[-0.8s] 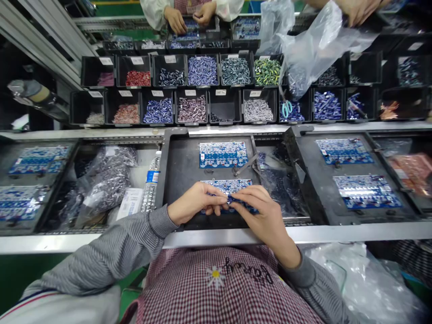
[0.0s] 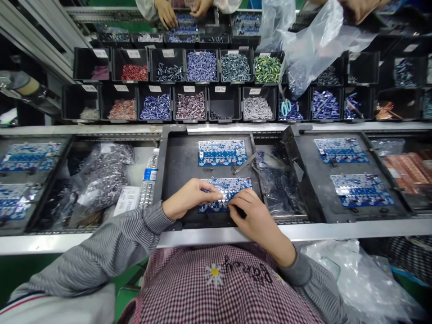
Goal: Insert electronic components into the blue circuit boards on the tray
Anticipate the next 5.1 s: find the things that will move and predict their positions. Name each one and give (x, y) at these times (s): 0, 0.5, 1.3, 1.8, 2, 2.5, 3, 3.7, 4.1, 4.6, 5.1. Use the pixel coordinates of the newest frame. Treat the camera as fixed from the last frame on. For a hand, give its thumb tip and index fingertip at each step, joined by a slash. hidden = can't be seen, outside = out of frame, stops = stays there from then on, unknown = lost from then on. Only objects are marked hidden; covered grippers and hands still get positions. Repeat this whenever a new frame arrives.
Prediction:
bunch of small blue capacitors: (216, 193) (222, 196) (223, 189) (203, 163) (202, 164) (206, 159) (207, 160) (206, 161) (210, 161) hidden hidden
left hand: (224, 197)/(221, 202) (227, 197)/(234, 196) (225, 191)/(231, 186) (205, 165)/(210, 166) (205, 165)/(205, 169) (206, 157)/(210, 158) (209, 161)/(213, 161) (208, 162)/(212, 161) (212, 162)/(214, 167) (179, 99)/(188, 92) unknown
right hand: (233, 207)/(226, 209) (245, 205)/(239, 206) (234, 194)/(227, 192) (212, 158)/(208, 161) (211, 158)/(206, 162) (221, 156)/(218, 160) (223, 155)/(223, 162) (223, 156)/(224, 162) (217, 160)/(211, 159) (239, 153)/(234, 153) (244, 155)/(242, 159)

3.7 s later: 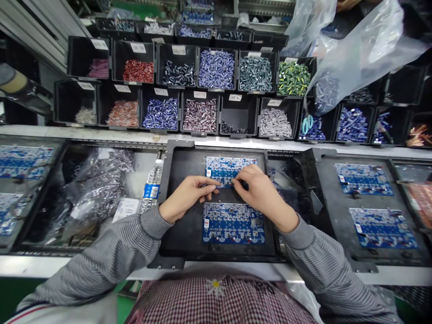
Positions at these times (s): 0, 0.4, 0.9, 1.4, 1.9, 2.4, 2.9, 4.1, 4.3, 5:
bunch of small brown capacitors: hidden hidden hidden hidden (229, 129) (254, 165) (245, 162) stops
left hand: (218, 189)/(223, 186) (224, 191)/(226, 197) (189, 108)/(200, 100) unknown
right hand: (235, 180)/(235, 187) (230, 190)/(223, 188) (255, 183)/(250, 181) (260, 182)/(257, 185) (256, 182)/(253, 185) (262, 167)/(258, 167) (258, 161)/(253, 162) (256, 160)/(251, 162) (256, 160)/(250, 162) (262, 160)/(258, 163)

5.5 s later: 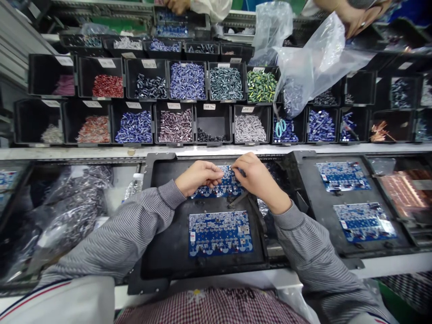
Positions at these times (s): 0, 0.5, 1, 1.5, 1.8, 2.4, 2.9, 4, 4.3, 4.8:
bunch of small brown capacitors: (221, 174) (221, 175) (223, 203) (228, 218) (226, 204) hidden hidden hidden hidden hidden
bunch of small black components: hidden hidden hidden hidden hidden hidden (222, 124) (238, 216) (234, 211) (234, 215)
left hand: (224, 175)/(223, 177) (223, 175)/(225, 176) (226, 203)/(229, 206) (228, 222)/(233, 221) (223, 194)/(228, 198) (220, 140)/(221, 138) (223, 124)/(229, 124) (238, 217)/(242, 215) (234, 213)/(239, 213) (236, 218)/(235, 222)
right hand: (235, 170)/(231, 172) (232, 171)/(229, 172) (242, 220)/(237, 221) (238, 223)/(234, 221) (244, 221)/(237, 218) (250, 212)/(243, 210) (248, 221)/(237, 216) (250, 221)/(241, 221) (247, 220)/(239, 220) (246, 222)/(235, 215)

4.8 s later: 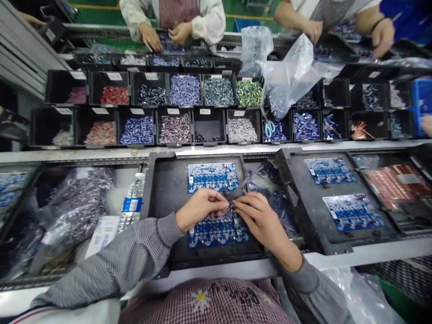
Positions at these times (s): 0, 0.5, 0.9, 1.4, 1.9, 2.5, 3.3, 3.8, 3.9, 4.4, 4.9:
bunch of dark capacitors: hidden hidden hidden hidden hidden hidden (158, 97) (154, 88) (158, 80) (221, 196) (232, 208)
right hand: (240, 210)/(230, 204) (241, 165)/(236, 162) (233, 160)/(228, 162) (231, 160)/(226, 165) (232, 159)/(228, 162) (230, 160)/(225, 164) (229, 167)/(225, 167) (241, 202)/(236, 203) (239, 202)/(234, 203) (238, 206)/(233, 205) (240, 217)/(235, 214)

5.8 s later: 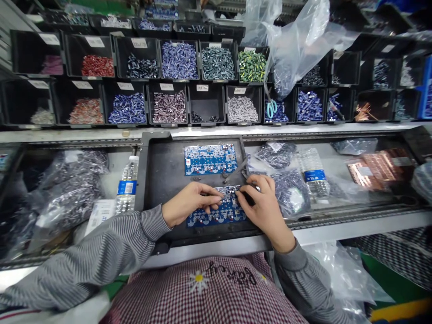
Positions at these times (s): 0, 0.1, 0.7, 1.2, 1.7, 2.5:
bunch of dark capacitors: (219, 195) (219, 195) (184, 195) (186, 192) (185, 191) (183, 180)
left hand: (223, 201)/(227, 199) (222, 201)/(226, 199) (189, 192)/(191, 196) (188, 195)/(193, 192) (188, 196)/(193, 191) (184, 182)/(187, 179)
right hand: (241, 194)/(239, 193) (239, 196)/(238, 193) (190, 219)/(186, 223) (190, 219)/(189, 225) (187, 216)/(184, 214) (187, 168)/(182, 169)

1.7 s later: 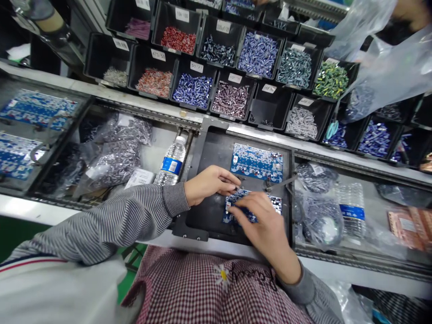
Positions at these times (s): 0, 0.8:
bunch of dark capacitors: (236, 184) (238, 173)
left hand: (238, 190)/(244, 186) (238, 176)/(242, 173)
right hand: (234, 210)/(233, 207) (242, 162)/(236, 162)

